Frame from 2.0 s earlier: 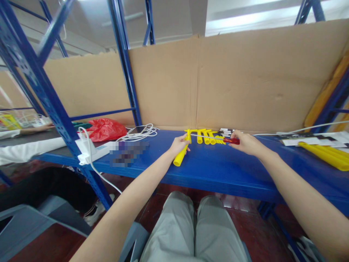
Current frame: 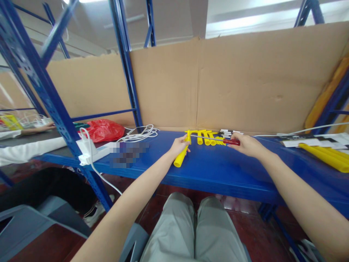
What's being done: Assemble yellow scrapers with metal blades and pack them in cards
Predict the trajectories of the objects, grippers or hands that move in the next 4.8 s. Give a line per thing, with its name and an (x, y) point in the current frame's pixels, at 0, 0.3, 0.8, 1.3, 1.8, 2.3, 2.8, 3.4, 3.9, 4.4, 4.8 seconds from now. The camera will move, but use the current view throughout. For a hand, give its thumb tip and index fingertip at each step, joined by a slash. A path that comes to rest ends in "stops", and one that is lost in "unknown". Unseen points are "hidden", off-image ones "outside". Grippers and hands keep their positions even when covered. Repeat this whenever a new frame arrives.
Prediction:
yellow scraper: (182, 152) (182, 152) (182, 152) (183, 152) (183, 152) (183, 152) (183, 152) (184, 153) (192, 151) (200, 149) (206, 147)
red-handled screwdriver: (225, 141) (225, 140) (225, 141) (225, 142) (225, 143) (225, 145) (226, 146) (228, 144) (236, 148) (238, 152) (238, 151)
left hand: (190, 143)/(188, 135) (190, 143)/(187, 134) (191, 143)/(187, 134) (191, 143)/(187, 135) (191, 143)/(188, 135) (191, 143)/(188, 135) (191, 143)/(189, 137) (191, 144)/(188, 136) (199, 143)/(200, 136) unknown
right hand: (227, 144)/(230, 142) (228, 142)/(227, 141) (227, 144)/(229, 144) (227, 144)/(231, 145) (227, 146)/(228, 147) (226, 147)/(229, 148) (225, 149)/(229, 150) (230, 147)/(232, 149) (237, 151)/(240, 152) (238, 154)/(241, 154) (238, 155)/(241, 154)

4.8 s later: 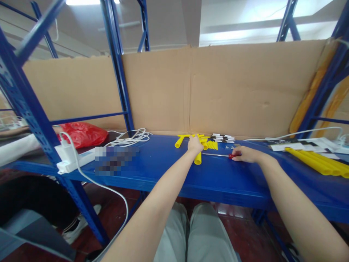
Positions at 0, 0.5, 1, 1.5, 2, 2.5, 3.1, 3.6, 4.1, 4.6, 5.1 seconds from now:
black and white packaging card: hidden hidden hidden hidden hidden (229, 137) (237, 116) (229, 122) (220, 123) (214, 126) (211, 128)
left hand: (201, 146)/(197, 137) (181, 136)/(181, 131) (182, 139)/(185, 135) (182, 141)/(186, 138) (184, 140)/(188, 138) (183, 140)/(188, 137) (187, 141)/(191, 138) (202, 146)/(194, 153) (203, 147)/(198, 153) (200, 147)/(199, 146) (197, 145)/(195, 148)
right hand: (230, 159)/(233, 159) (229, 159)/(230, 157) (234, 140)/(235, 143) (236, 139)/(240, 140) (223, 134)/(230, 136) (227, 135)/(232, 134) (245, 119)/(250, 117) (238, 124)/(239, 123) (225, 131)/(228, 128) (221, 133)/(223, 132) (220, 133)/(220, 132)

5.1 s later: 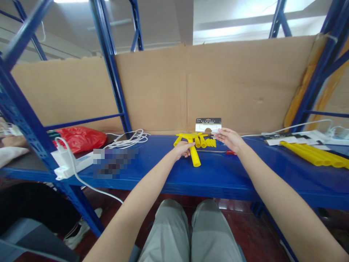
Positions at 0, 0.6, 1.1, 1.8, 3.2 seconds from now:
yellow scraper: (193, 151) (194, 153) (173, 138) (195, 143) (210, 153)
black and white packaging card: (208, 126) (208, 128) (204, 136) (191, 135) (197, 133)
left hand: (195, 143)/(193, 147) (196, 145)/(195, 148) (174, 134)/(174, 135) (187, 131)/(187, 132) (193, 132)/(194, 132)
right hand: (217, 130)/(217, 129) (218, 130)/(219, 130) (213, 133)/(214, 133) (199, 133)/(202, 136) (206, 134)/(208, 135)

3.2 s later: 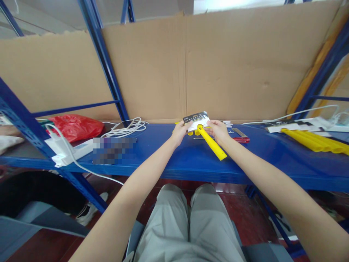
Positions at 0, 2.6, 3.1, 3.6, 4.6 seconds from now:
yellow scraper: (209, 140) (323, 134) (326, 135) (327, 136) (330, 138)
black and white packaging card: (196, 121) (309, 124) (312, 123) (313, 123) (316, 124)
left hand: (191, 119)/(192, 119) (191, 131)/(193, 129) (191, 131)/(193, 129) (187, 134)/(192, 134) (177, 133)/(178, 133)
right hand: (205, 121)/(207, 122) (315, 128)/(307, 129) (318, 130)/(313, 133) unknown

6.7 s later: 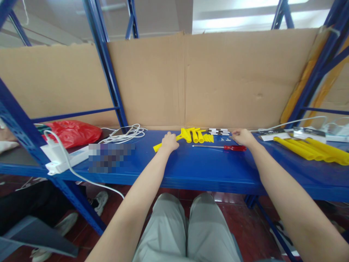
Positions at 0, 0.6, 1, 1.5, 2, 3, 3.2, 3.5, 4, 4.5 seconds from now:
red-handled screwdriver: (224, 148) (224, 147) (224, 148) (230, 148) (247, 147) stops
yellow scraper: (170, 142) (173, 143) (176, 144) (185, 146) (192, 149) (189, 149) stops
metal blade: (236, 140) (236, 140) (236, 140) (236, 140) (236, 140) (236, 140) (236, 140) (236, 139) (220, 131) (206, 140)
left hand: (174, 143)/(174, 139) (181, 143)/(179, 141) (188, 143)/(184, 141) (195, 146)/(194, 144) (201, 152)/(200, 150) (201, 152)/(200, 150) (201, 152)/(199, 150) (200, 152)/(199, 150) (200, 151)/(198, 150) (197, 147)/(196, 144)
right hand: (231, 136)/(230, 134) (224, 146)/(226, 148) (224, 150)/(224, 149) unknown

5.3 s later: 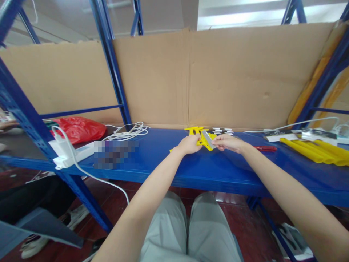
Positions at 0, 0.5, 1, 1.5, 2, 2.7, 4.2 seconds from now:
metal blade: (209, 140) (210, 140) (210, 140) (212, 141) (213, 144) stops
left hand: (200, 146)/(200, 141) (201, 146)/(201, 141) (202, 145)/(206, 135) (203, 146)/(210, 142) (205, 148)/(212, 143) (209, 148)/(216, 145) (207, 146)/(214, 142)
right hand: (209, 145)/(215, 145) (210, 146)/(214, 147) (211, 146)/(215, 146) (210, 148)/(215, 147) (211, 151)/(216, 151) (212, 138)/(216, 142) (208, 134)/(215, 140)

